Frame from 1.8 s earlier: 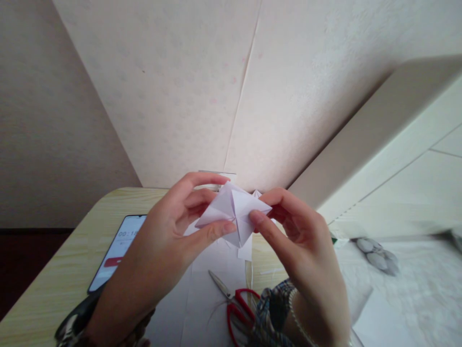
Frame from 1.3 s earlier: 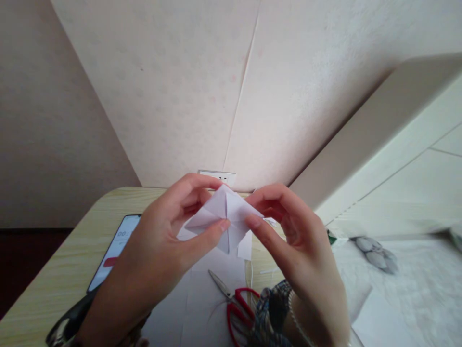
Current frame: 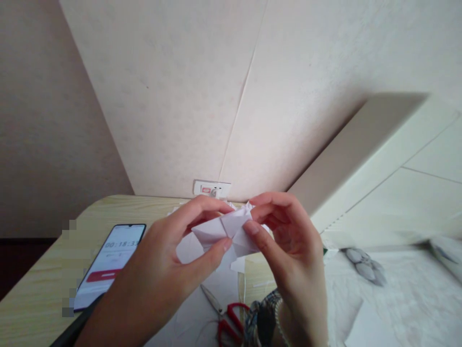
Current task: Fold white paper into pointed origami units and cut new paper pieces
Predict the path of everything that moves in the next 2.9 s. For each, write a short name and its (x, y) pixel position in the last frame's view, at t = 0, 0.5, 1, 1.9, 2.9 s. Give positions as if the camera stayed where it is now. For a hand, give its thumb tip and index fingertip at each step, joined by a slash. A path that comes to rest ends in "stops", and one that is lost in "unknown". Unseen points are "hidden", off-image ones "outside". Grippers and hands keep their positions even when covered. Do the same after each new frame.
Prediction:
folded white origami paper: (227, 230) (229, 236) (233, 231) (236, 232) (226, 221)
left hand: (227, 233)/(231, 216) (232, 231)/(235, 229) (232, 220)/(218, 210) unknown
right hand: (242, 218)/(250, 206) (245, 221)/(256, 209) (244, 226)/(260, 214) (253, 221)/(245, 225) (243, 220)/(245, 241)

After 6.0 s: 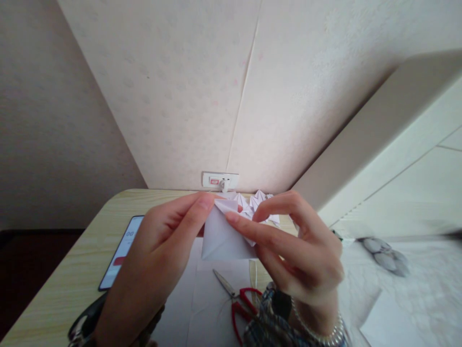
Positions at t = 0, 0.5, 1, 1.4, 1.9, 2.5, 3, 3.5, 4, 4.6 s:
folded white origami paper: (224, 232) (231, 224) (232, 228) (237, 223) (236, 227) (234, 226) (232, 223) (230, 220) stops
left hand: (216, 195)/(231, 217) (217, 196)/(236, 215) (226, 201)/(247, 206) (235, 205)/(246, 215) (241, 213)/(241, 224) (234, 210)/(236, 224) (230, 208)/(232, 222) (224, 204)/(226, 219) (221, 205)/(220, 220) (221, 203)/(222, 218)
right hand: (256, 226)/(227, 217) (262, 204)/(251, 221) (238, 218)/(248, 224) (247, 213)/(255, 224) (248, 212)/(255, 225) (247, 212)/(255, 229) (248, 212)/(255, 228) (253, 211)/(256, 222) stops

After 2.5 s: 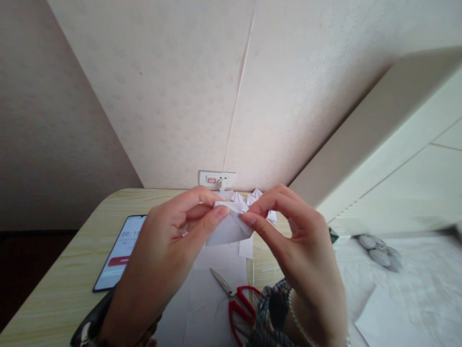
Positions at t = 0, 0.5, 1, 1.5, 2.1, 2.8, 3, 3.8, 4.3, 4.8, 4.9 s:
folded white origami paper: (229, 225) (227, 222) (225, 219) (223, 218) (223, 218) (223, 219) (224, 219) (224, 220) (227, 219) (228, 214) (228, 214)
left hand: (229, 209)/(231, 222) (225, 206)/(227, 221) (219, 202)/(221, 218) (216, 203)/(214, 219) (216, 202)/(217, 217) (219, 201)/(218, 215) (219, 202)/(218, 214) (220, 203)/(219, 217) (219, 198)/(227, 213) (219, 197)/(223, 200) (220, 198)/(223, 197)
right hand: (242, 210)/(251, 227) (244, 211)/(251, 226) (248, 210)/(252, 220) (251, 209)/(254, 222) (251, 208)/(254, 221) (251, 208)/(256, 223) (252, 209)/(258, 224) (252, 210)/(257, 226) (255, 209)/(260, 224) (251, 210)/(256, 225) (251, 211)/(256, 224)

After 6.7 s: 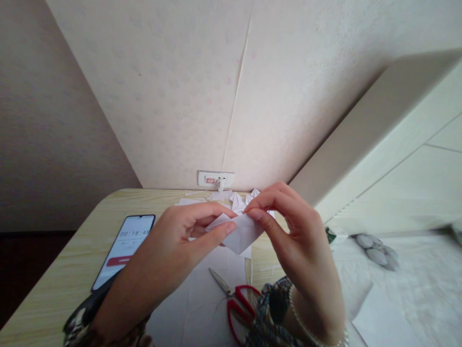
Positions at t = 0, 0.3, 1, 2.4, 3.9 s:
folded white origami paper: (237, 231) (237, 220) (231, 198) (243, 198) (239, 207)
left hand: (240, 221)/(249, 221) (236, 212)/(246, 204) (218, 196)/(225, 189) (228, 209)/(239, 194) (246, 223)/(241, 218)
right hand: (248, 206)/(248, 221) (253, 204)/(245, 196) (254, 219)/(238, 211) (261, 206)/(256, 212) (251, 204)/(248, 203)

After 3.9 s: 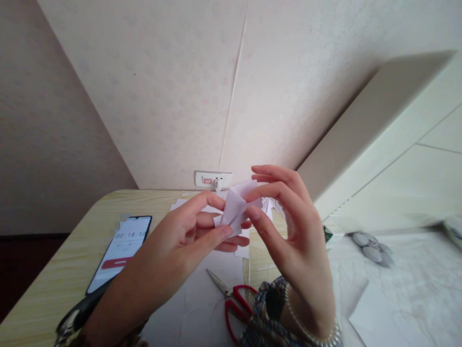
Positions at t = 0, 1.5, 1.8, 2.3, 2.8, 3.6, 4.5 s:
folded white origami paper: (235, 207) (236, 200) (231, 205) (228, 206) (227, 205) (227, 209) (222, 212)
left hand: (242, 223)/(237, 218) (238, 212)/(226, 215) (226, 209)/(226, 214) (231, 220)/(234, 214) (230, 212)/(238, 212) (226, 211)/(229, 213) (220, 210)/(223, 211)
right hand: (247, 204)/(244, 203) (247, 210)/(258, 181) (242, 209)/(255, 183) (233, 211)/(237, 194) (233, 212)/(236, 206) (233, 205)/(236, 206) (237, 206)/(241, 216)

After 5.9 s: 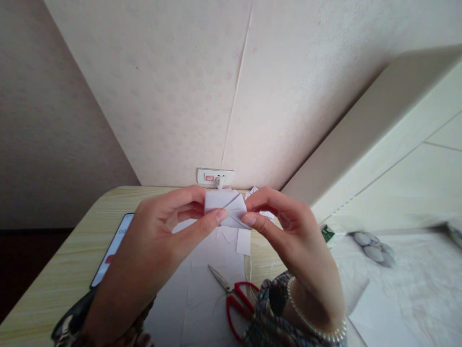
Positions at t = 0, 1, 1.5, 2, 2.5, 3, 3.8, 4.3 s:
folded white origami paper: (227, 207) (224, 203) (222, 201) (223, 202) (225, 203) (227, 206) (234, 217) (234, 216)
left hand: (225, 209)/(234, 211) (220, 201)/(228, 195) (217, 204)/(220, 205) (218, 202)/(224, 196) (222, 200)/(228, 200) (222, 203)/(230, 202) (222, 214)/(230, 218) (225, 215)/(229, 220)
right hand: (237, 212)/(240, 219) (238, 211)/(236, 207) (236, 215)/(250, 216) (239, 213)/(250, 221) (233, 217)/(247, 222) (239, 212)/(237, 208) (237, 208)/(247, 215) (232, 209)/(238, 209)

